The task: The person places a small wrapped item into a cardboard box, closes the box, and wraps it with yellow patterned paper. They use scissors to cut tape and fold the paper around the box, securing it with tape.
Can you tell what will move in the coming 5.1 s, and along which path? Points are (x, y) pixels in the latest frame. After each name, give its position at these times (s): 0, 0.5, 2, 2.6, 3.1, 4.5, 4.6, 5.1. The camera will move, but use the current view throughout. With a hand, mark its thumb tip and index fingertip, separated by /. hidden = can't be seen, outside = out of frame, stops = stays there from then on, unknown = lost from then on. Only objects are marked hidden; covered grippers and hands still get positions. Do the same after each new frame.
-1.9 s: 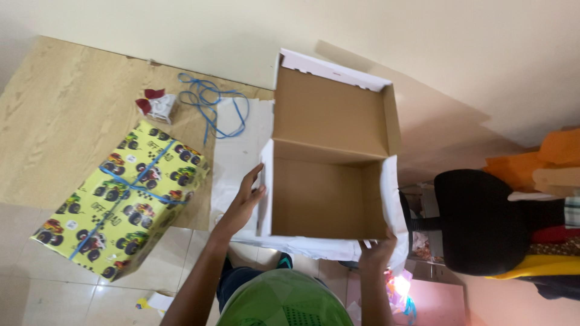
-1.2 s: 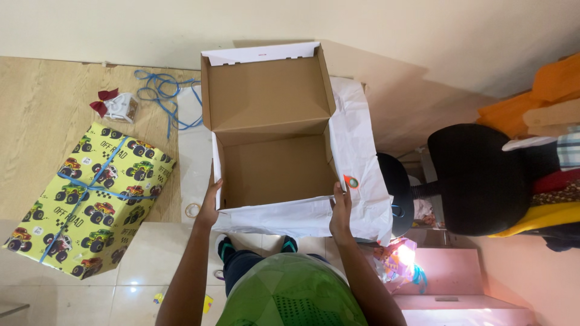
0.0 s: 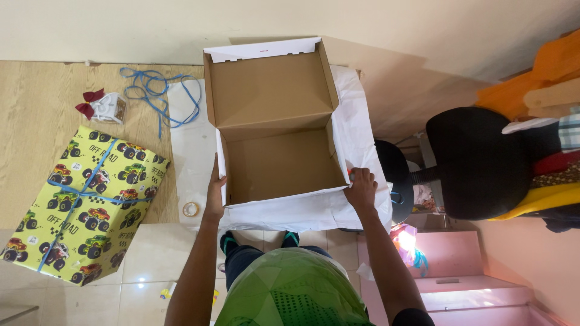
white K-Swiss cardboard shoebox: (276, 132) (270, 131) (196, 129) stops
orange-handled scissors: (351, 173) (364, 179) (29, 177) (53, 182) (53, 182) hidden hidden hidden
small white gift with red bow: (102, 107) (102, 107) (102, 107) (102, 107) (86, 124) (243, 154) (242, 153) (246, 157)
left hand: (224, 179)/(218, 155) (224, 183)/(214, 155) (13, 174)/(25, 176) (68, 154)/(33, 116) (69, 143)/(65, 113) (234, 163)/(228, 156) (234, 163)/(229, 155) (239, 165)/(231, 158)
right hand: (347, 186)/(353, 171) (352, 187)/(367, 183) (123, 213)/(132, 184) (164, 204)/(175, 182) (189, 209)/(202, 186) (248, 144)/(248, 141) (249, 144)/(248, 141) (256, 146)/(255, 139)

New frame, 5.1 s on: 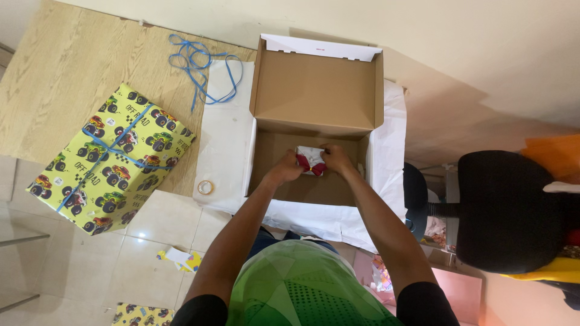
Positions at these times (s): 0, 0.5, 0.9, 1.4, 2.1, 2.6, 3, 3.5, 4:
white K-Swiss cardboard shoebox: (315, 129) (315, 129) (315, 129) (315, 129) (315, 129) (315, 129) (315, 129) (330, 139) (320, 135)
small roll of clear tape: (206, 187) (206, 187) (206, 187) (188, 179) (178, 161) (177, 176) stops
left hand: (305, 167)/(297, 157) (227, 177)/(218, 165) (202, 211)/(196, 210) (206, 179)/(190, 167) (192, 173)/(173, 163) (220, 207)/(207, 202) (231, 153)/(220, 144) (279, 88)/(257, 78) (268, 83)/(265, 72)
right hand: (321, 153)/(321, 145) (384, 175)/(392, 165) (410, 236)/(403, 245) (382, 245)/(388, 245) (347, 226)/(338, 219) (347, 229)/(338, 236) (335, 248)/(336, 247) (307, 238)/(307, 232) (304, 229)/(305, 221)

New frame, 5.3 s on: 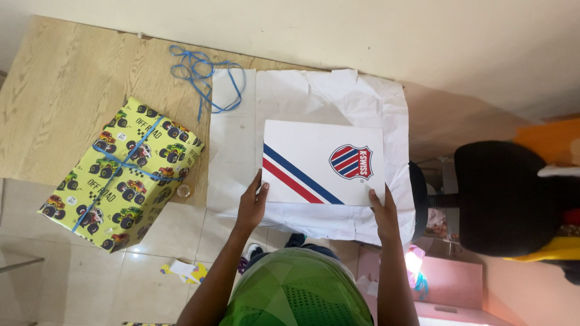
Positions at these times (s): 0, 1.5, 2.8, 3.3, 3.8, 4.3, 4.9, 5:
white K-Swiss cardboard shoebox: (323, 163) (331, 151) (324, 161) (251, 192) (228, 149) (252, 136) (319, 137) (325, 142)
patterned wrapping paper with white back: (310, 154) (310, 148) (312, 154) (330, 157) (338, 157) (343, 173) (351, 216) (350, 215)
left hand: (266, 183)/(258, 169) (227, 209)/(219, 205) (263, 174)/(268, 170) (207, 245)/(193, 229) (167, 222)/(177, 205) (196, 204)/(209, 195) (261, 181)/(257, 172) (266, 184)/(267, 175)
right hand: (372, 191)/(377, 182) (386, 182)/(383, 185) (378, 198)/(379, 195) (395, 240)/(405, 235) (367, 227)/(352, 232) (378, 244)/(376, 241) (443, 239)/(450, 231) (444, 225)/(445, 218)

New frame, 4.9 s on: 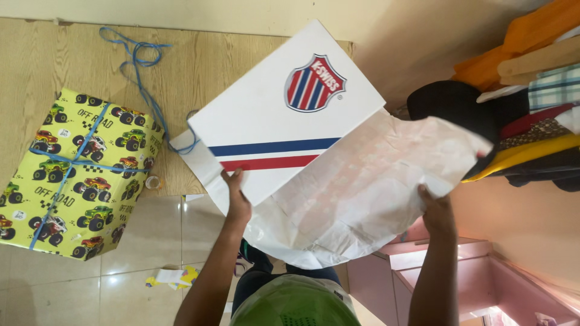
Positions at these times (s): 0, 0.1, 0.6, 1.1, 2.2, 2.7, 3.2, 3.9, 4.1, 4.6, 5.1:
white K-Swiss cardboard shoebox: (285, 113) (292, 117) (292, 117) (335, 136) (259, 132) (276, 130) (307, 131) (289, 123) stops
patterned wrapping paper with white back: (335, 186) (334, 185) (340, 160) (319, 155) (273, 122) (287, 122) (293, 140) (272, 128) (272, 128) (278, 132) (288, 145)
left hand: (237, 172)/(230, 164) (244, 174)/(241, 164) (249, 169)/(239, 156) (267, 127)/(270, 126) (199, 169)/(189, 165) (212, 166)/(207, 158) (238, 150)/(240, 143) (191, 154)/(195, 145) (192, 203)/(186, 199) (208, 214)/(212, 216) (205, 229)/(192, 224)
right hand: (422, 186)/(426, 177) (420, 173)/(419, 166) (423, 137)/(420, 131) (420, 133)/(420, 128) (373, 118)/(395, 102) (379, 178)/(372, 180) (386, 174)/(395, 180) (346, 209)/(344, 212) (326, 210)/(315, 208) (331, 214)/(330, 218) (356, 216)/(357, 215)

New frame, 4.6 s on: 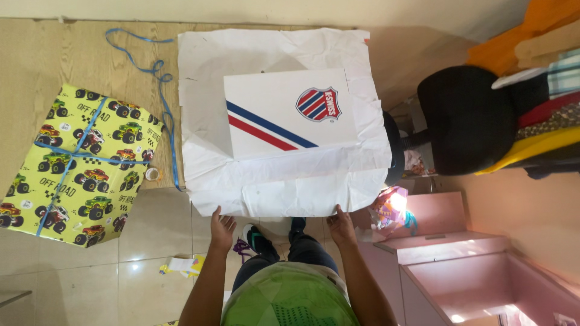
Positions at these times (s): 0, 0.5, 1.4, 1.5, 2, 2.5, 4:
patterned wrapping paper with white back: (283, 122) (292, 136) (275, 110) (275, 106) (284, 116) (287, 116) (283, 116)
left hand: (219, 205)/(224, 207) (215, 220)/(203, 214) (160, 154)/(149, 155) (157, 148)/(153, 155) (209, 140)/(186, 129) (275, 150)/(251, 87) (251, 69)/(245, 56)
right hand: (338, 202)/(338, 206) (363, 204)/(364, 203) (352, 120)/(360, 120) (343, 126)/(357, 110) (350, 126)/(361, 122) (356, 124)/(364, 121) (305, 144)/(298, 85)

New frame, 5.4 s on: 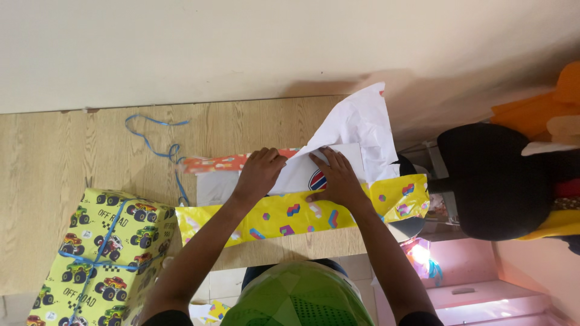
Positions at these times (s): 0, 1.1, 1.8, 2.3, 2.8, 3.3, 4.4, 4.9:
patterned wrapping paper with white back: (295, 195) (293, 196) (295, 199) (289, 187) (289, 183) (291, 184) (296, 204) (297, 204)
left hand: (282, 165)/(283, 161) (284, 183)/(280, 171) (274, 178)/(259, 163) (273, 178)/(262, 163) (274, 177)/(264, 163) (273, 173)/(255, 154) (230, 173)/(236, 162) (240, 190)/(243, 180)
right hand: (307, 202)/(312, 155) (340, 131)/(335, 121) (354, 129)/(359, 120) (384, 121)/(379, 113) (380, 122)/(377, 116) (393, 134)/(391, 119) (406, 156)/(405, 146) (414, 161)/(411, 155)

